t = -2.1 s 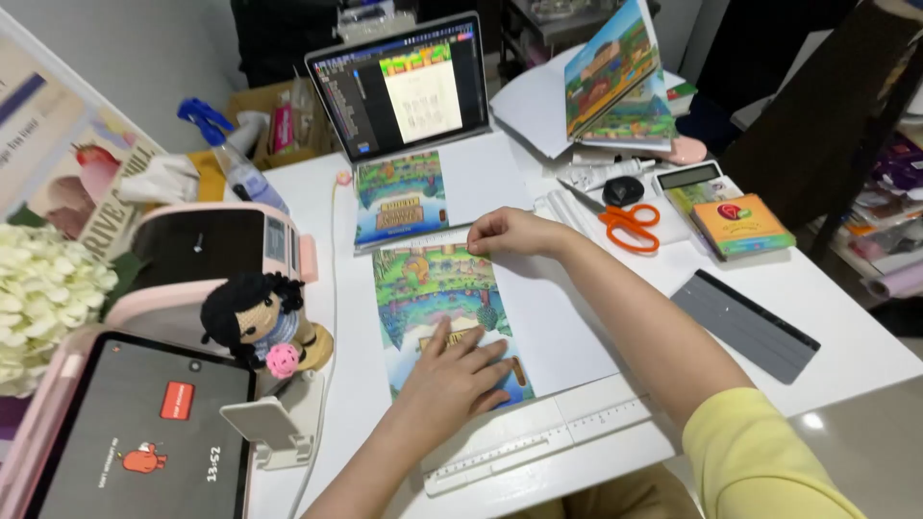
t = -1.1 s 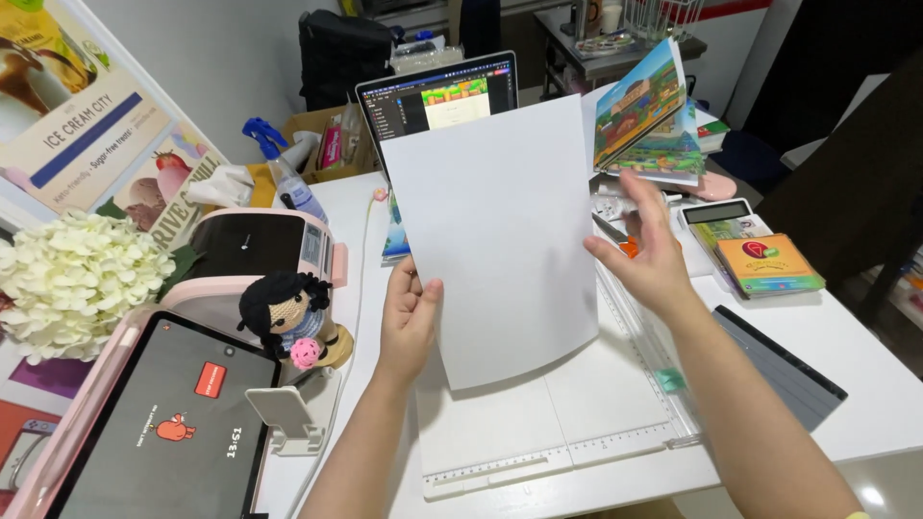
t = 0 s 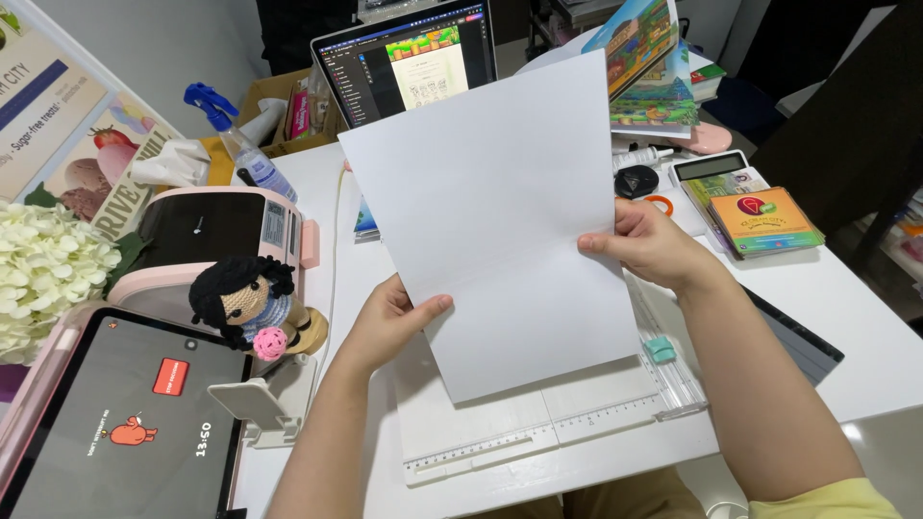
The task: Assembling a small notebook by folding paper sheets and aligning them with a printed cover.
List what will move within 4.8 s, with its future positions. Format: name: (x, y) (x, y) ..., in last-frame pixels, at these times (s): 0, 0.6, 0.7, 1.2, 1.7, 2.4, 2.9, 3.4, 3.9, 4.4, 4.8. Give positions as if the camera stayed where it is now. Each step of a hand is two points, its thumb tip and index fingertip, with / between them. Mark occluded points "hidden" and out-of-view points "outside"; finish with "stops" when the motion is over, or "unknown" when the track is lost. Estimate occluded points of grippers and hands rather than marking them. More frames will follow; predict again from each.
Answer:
Stardew Valley printed cover sheet: (500, 248) (520, 300) (522, 306) (498, 276) (450, 253) (507, 309) (497, 302) (530, 304) (517, 294) (496, 294) (501, 263)
left hand: (450, 299)/(445, 286) (440, 304)/(458, 282) (436, 306)/(457, 286) (427, 291)/(417, 237) (447, 291)/(453, 286) (486, 311)/(449, 319) (438, 288)/(402, 306) (434, 293)/(433, 293) (388, 252)/(396, 263) (368, 249)/(414, 262) (409, 261)/(426, 270)
right hand: (581, 244)/(568, 221) (594, 269)/(565, 267) (594, 269)/(572, 275) (560, 281)/(548, 276) (568, 292)/(514, 302) (524, 303)/(583, 297) (554, 267)/(608, 276) (607, 245)/(634, 259) (626, 220)/(598, 187) (577, 249)/(558, 232) (586, 214)/(588, 222)

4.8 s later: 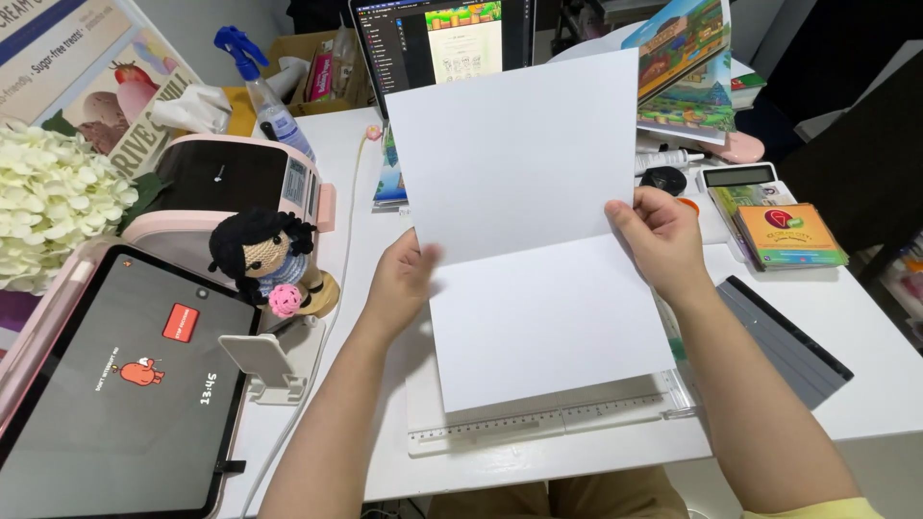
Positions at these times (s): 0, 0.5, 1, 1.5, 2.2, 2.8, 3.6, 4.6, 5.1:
Stardew Valley printed cover sheet: (525, 245) (526, 254) (529, 258) (536, 271) (542, 305) (528, 260) (526, 295) (522, 311) (521, 305)
left hand: (439, 230)/(451, 243) (455, 246)/(453, 248) (461, 252)/(461, 250) (465, 274)/(465, 264) (467, 308)/(481, 277) (452, 264)/(453, 241) (516, 294)/(498, 323) (459, 289)/(448, 278) (432, 262)/(435, 264)
right hand: (613, 207)/(613, 215) (587, 232)/(585, 213) (591, 237)/(591, 210) (592, 247)/(592, 223) (604, 274)/(590, 268) (669, 235)/(619, 230) (540, 308)/(562, 295) (586, 290)/(587, 292) (599, 276)/(590, 270)

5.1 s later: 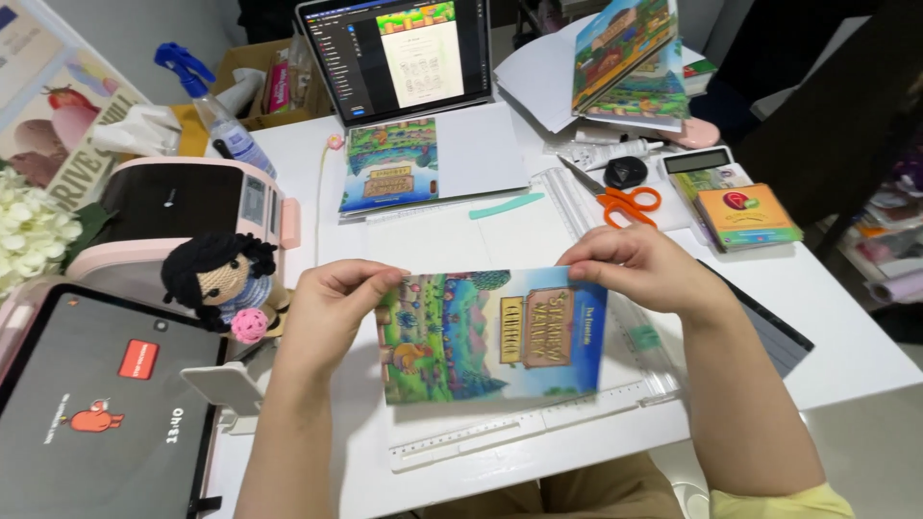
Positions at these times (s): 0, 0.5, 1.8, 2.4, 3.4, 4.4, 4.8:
Stardew Valley printed cover sheet: (493, 310) (459, 302) (486, 266) (495, 286) (473, 282) (460, 243) (463, 243)
left hand: (399, 274)/(402, 276) (352, 240)/(359, 251) (423, 259)/(411, 239) (412, 264)/(400, 231) (402, 326)/(430, 305) (420, 282)/(395, 278) (422, 282)/(395, 278)
right hand: (569, 274)/(560, 269) (589, 265)/(553, 236) (536, 254)/(536, 220) (563, 226)/(551, 214) (542, 277)/(517, 267) (523, 268)/(535, 241) (524, 274)/(534, 250)

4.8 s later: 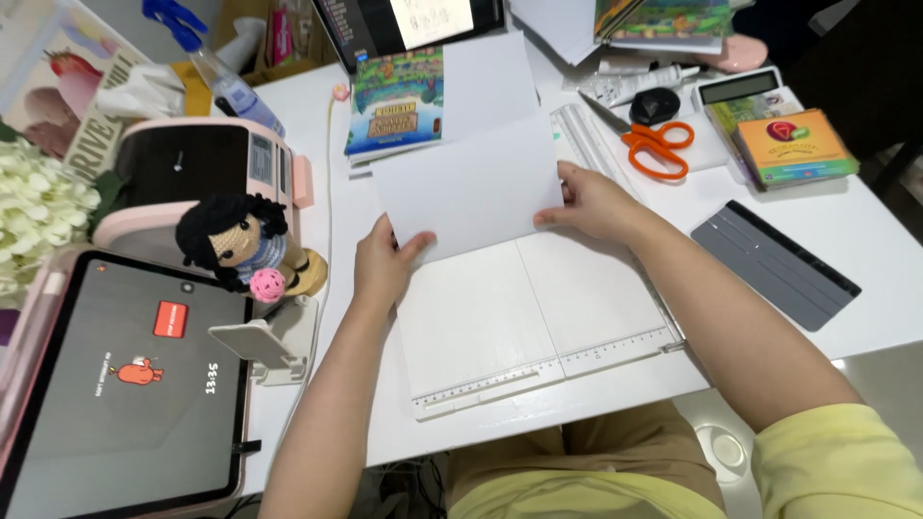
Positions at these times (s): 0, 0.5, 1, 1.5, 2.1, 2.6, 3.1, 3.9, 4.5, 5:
Stardew Valley printed cover sheet: (473, 195) (484, 238) (483, 227) (488, 227) (489, 235) (501, 261) (486, 245) (493, 265) (484, 248) (473, 215)
left hand: (432, 238)/(406, 234) (421, 252)/(394, 238) (414, 246)/(410, 226) (413, 247)/(408, 238) (424, 261)/(425, 249) (423, 268)/(429, 255) (440, 275)/(438, 254) (440, 274)/(441, 259) (432, 276)/(425, 256) (429, 261)/(399, 202)
right hand: (538, 225)/(549, 199) (556, 208)/(565, 191) (535, 214)/(533, 190) (548, 212)/(542, 192) (553, 225)/(540, 202) (549, 232)/(528, 214) (543, 240)/(533, 218) (545, 245)/(519, 230) (527, 251)/(516, 220) (532, 232)/(527, 154)

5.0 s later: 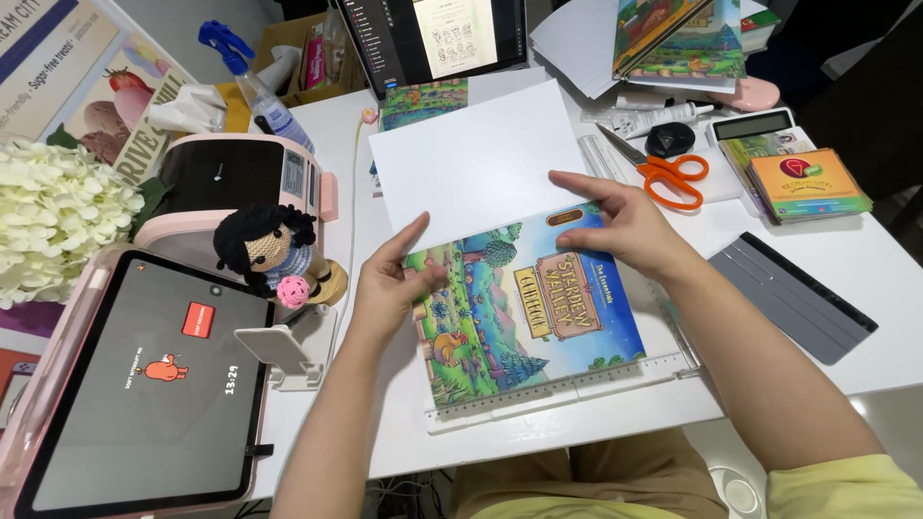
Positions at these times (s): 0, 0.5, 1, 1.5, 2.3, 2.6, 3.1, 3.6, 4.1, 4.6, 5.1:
Stardew Valley printed cover sheet: (499, 234) (499, 246) (504, 241) (489, 233) (496, 263) (493, 267) (511, 239) (546, 281) (516, 260) stops
left hand: (453, 275)/(427, 218) (444, 276)/(428, 238) (433, 258)/(382, 214) (408, 246)/(389, 219) (557, 267)/(535, 191) (554, 263)/(542, 197) (541, 254)/(508, 187) (571, 294)/(557, 228) (548, 285)/(532, 233) (546, 280)/(535, 235) (537, 272)/(527, 234)
right hand: (555, 252)/(553, 178) (560, 228)/(563, 200) (563, 224)/(563, 202) (562, 217)/(594, 177) (536, 241)/(535, 232) (538, 241)/(533, 242) (575, 211)/(560, 218) (621, 222)/(581, 243) (623, 281)/(575, 255) (582, 300)/(557, 262) (572, 280)/(570, 288)

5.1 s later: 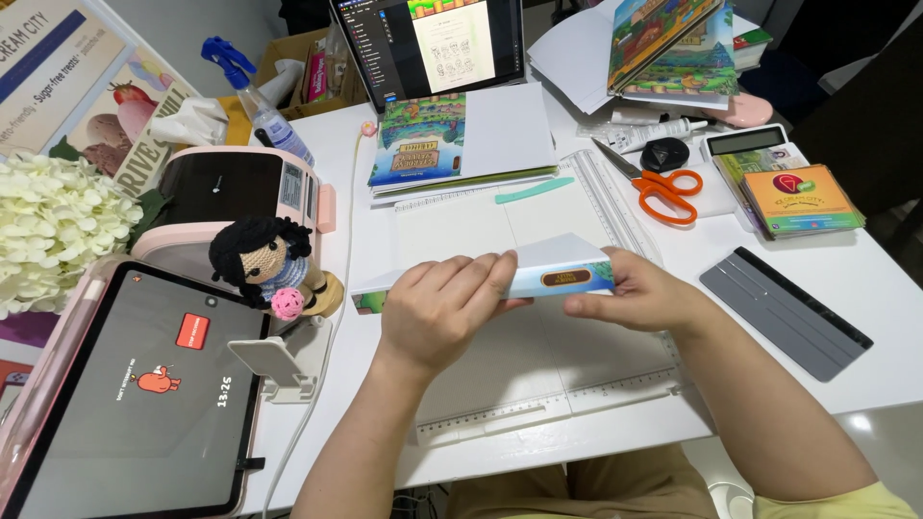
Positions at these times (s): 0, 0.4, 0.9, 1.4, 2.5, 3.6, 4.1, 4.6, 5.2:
Stardew Valley printed cover sheet: (505, 278) (496, 268) (490, 268) (487, 275) (504, 266) (544, 230) (537, 240) (538, 247) (545, 244)
left hand: (527, 294)/(517, 257) (511, 280)/(501, 244) (503, 278)/(495, 243) (515, 295)/(498, 237) (495, 290)/(483, 243) (495, 257)/(445, 235) (517, 265)/(507, 256) (531, 266)/(527, 275) (514, 271)/(505, 273)
right hand: (563, 302)/(561, 310) (560, 276)/(553, 271) (547, 272)/(536, 243) (554, 265)/(545, 251) (557, 258)/(550, 244) (562, 241)/(553, 210) (549, 250)/(531, 222) (536, 263)/(526, 229) (545, 252)/(540, 229)

